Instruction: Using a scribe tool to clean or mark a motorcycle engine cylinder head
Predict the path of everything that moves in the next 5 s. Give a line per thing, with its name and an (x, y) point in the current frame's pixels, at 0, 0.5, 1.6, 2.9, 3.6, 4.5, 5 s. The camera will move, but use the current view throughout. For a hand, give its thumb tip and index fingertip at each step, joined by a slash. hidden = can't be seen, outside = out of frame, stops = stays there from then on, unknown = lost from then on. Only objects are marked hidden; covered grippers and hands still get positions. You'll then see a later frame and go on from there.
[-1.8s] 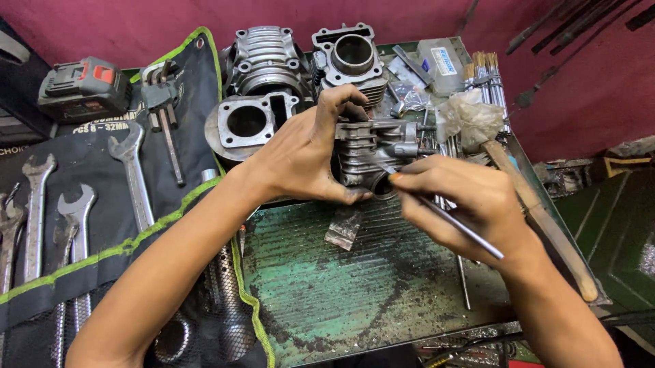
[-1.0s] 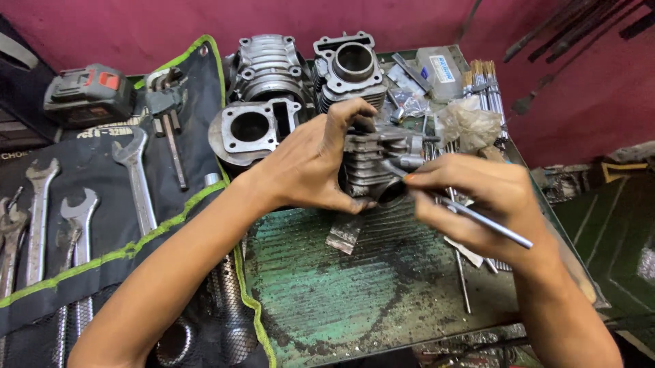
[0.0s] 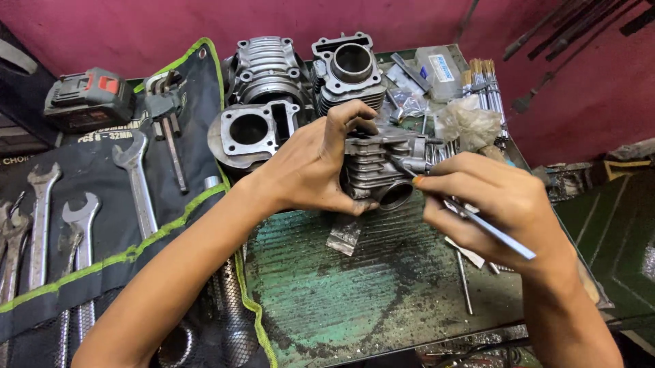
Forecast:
finned metal cylinder head: (381, 168) (380, 167) (382, 166) (379, 157) (376, 159) (371, 154) (367, 154)
thin metal scribe tool: (465, 212) (461, 209) (458, 209) (410, 229) (415, 226) (470, 179) (472, 178)
left hand: (377, 210)/(367, 112) (376, 210)/(367, 115) (377, 211)/(365, 120) (364, 202)/(354, 104) (363, 199)/(351, 105) (363, 195)/(371, 119) (347, 201)/(364, 103)
right hand: (422, 208)/(419, 184) (415, 207)/(414, 183) (406, 207)/(403, 180) (379, 220)/(370, 195) (380, 216)/(368, 192) (430, 156)/(428, 141) (425, 159)/(426, 141)

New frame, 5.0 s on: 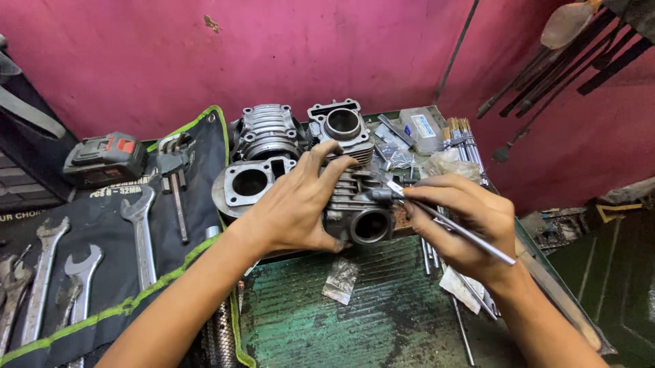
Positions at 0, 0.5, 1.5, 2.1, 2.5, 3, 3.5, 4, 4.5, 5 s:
thin metal scribe tool: (450, 224) (441, 224) (446, 213) (442, 202) (449, 198) (444, 202) (438, 199) (440, 191) (441, 188) (445, 191)
left hand: (341, 249)/(353, 160) (334, 245)/(341, 162) (333, 239)/(339, 159) (333, 239)/(339, 161) (334, 243)/(339, 162) (333, 243)/(339, 161) (332, 240)/(340, 162) (333, 240)/(340, 162) (335, 240)/(340, 163) (330, 232)/(355, 154)
right hand: (407, 207)/(407, 192) (404, 216)/(402, 206) (411, 206)/(403, 204) (414, 196)/(409, 194) (418, 189)/(410, 184) (412, 192)/(407, 193) (409, 187)/(401, 183) (409, 185)/(405, 186) stops

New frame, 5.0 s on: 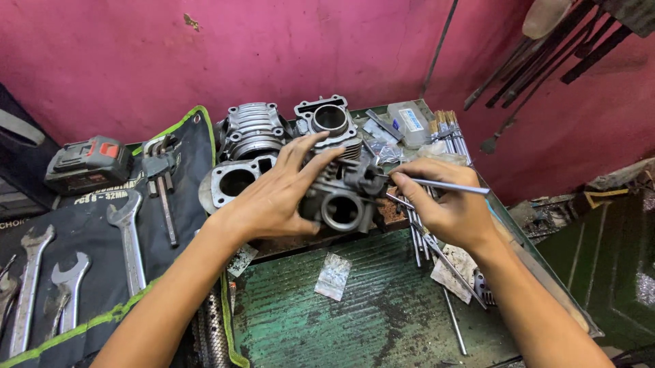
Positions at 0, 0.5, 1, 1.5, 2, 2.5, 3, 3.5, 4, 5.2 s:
thin metal scribe tool: (430, 183) (414, 193) (417, 192) (409, 188) (416, 192) (425, 195) (423, 195) (413, 204) (410, 201) (424, 194)
left hand: (318, 229)/(340, 149) (363, 240)/(360, 155) (352, 244)/(363, 159) stops
right hand: (398, 175)/(392, 177) (385, 184)/(378, 183) (386, 184)/(381, 187) (378, 184)/(377, 184) (387, 182)/(382, 187) (387, 183)/(378, 190) (392, 179)/(383, 184) (387, 190)/(379, 198) (378, 193)/(372, 196) (393, 179)/(381, 181)

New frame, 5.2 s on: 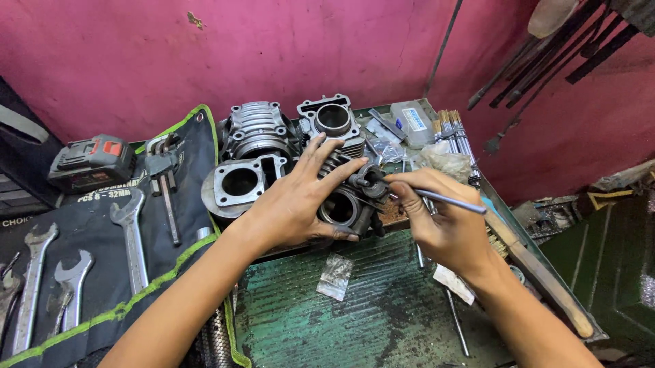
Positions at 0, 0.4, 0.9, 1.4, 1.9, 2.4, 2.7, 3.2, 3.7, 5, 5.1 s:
thin metal scribe tool: (428, 194) (423, 196) (403, 211) (404, 226) (428, 206) (422, 203) (423, 200) (410, 214) (413, 208) (420, 203) (415, 212)
right hand: (396, 179)/(384, 181) (394, 183)/(385, 188) (380, 197)/(371, 202) (377, 209)/(370, 204) (394, 193)/(383, 188) (395, 190)/(388, 195) (397, 186)/(390, 188) (380, 202)/(372, 206) (383, 197)/(374, 200) (389, 185)/(372, 185) (383, 197)/(370, 202)

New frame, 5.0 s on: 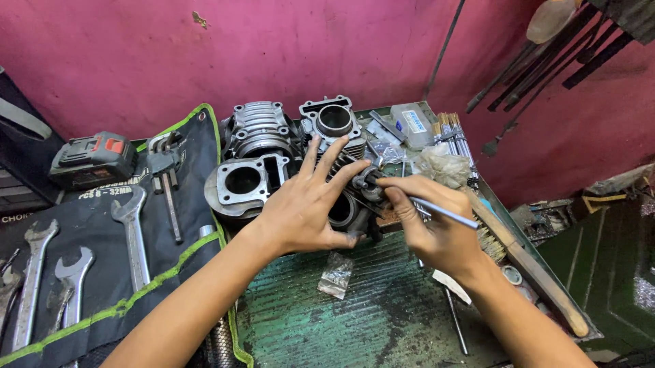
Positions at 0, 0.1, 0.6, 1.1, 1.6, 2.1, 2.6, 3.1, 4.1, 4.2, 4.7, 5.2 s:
thin metal scribe tool: (423, 202) (418, 211) (417, 216) (427, 219) (418, 220) (413, 224) (425, 218) (416, 217) (389, 208) (403, 198) (404, 186) (392, 201)
left hand: (360, 244)/(364, 164) (356, 243)/(366, 165) (347, 240)/(367, 166) stops
right hand: (393, 185)/(375, 185) (387, 196)/(374, 202) (387, 204)/(379, 211) (388, 208)/(384, 207) (386, 209)/(373, 193) (379, 207)/(372, 200) (389, 208)/(378, 201) (380, 211)/(371, 207) (370, 207)/(368, 221) (373, 199)/(376, 209) (374, 188)/(373, 198) (363, 204)/(365, 216)

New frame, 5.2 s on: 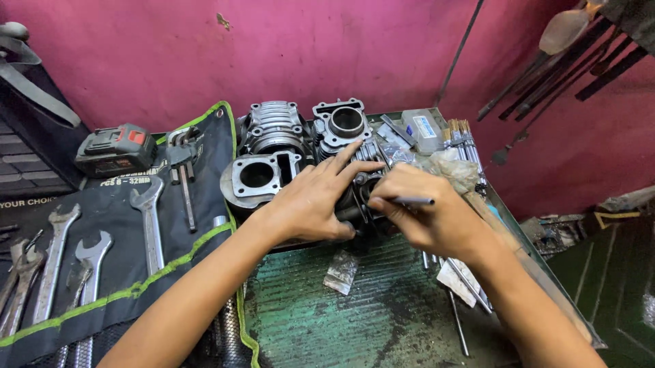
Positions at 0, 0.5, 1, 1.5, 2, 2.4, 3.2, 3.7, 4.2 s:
finned metal cylinder head: (354, 188) (354, 188) (354, 189) (361, 190) (362, 191) (362, 191) (358, 189) (366, 193) (367, 191)
thin metal scribe tool: (401, 199) (399, 200) (422, 196) (436, 187) (420, 183) (406, 181) (432, 196) (454, 181) (440, 189)
left hand: (350, 235)/(378, 168) (351, 236)/(378, 171) (351, 235)/(379, 170) (350, 236)/(381, 154) (349, 236)/(381, 153) (350, 236)/(379, 161) (356, 240)/(378, 160) (380, 247)/(377, 157) (377, 239)/(373, 155)
right hand: (372, 201)/(374, 212) (374, 201)/(376, 216) (389, 196)/(386, 208) (395, 188)/(394, 201) (385, 182)/(390, 200) (378, 187)/(385, 205) (389, 186)/(383, 192) (408, 171)/(405, 178) (411, 174)/(410, 189)

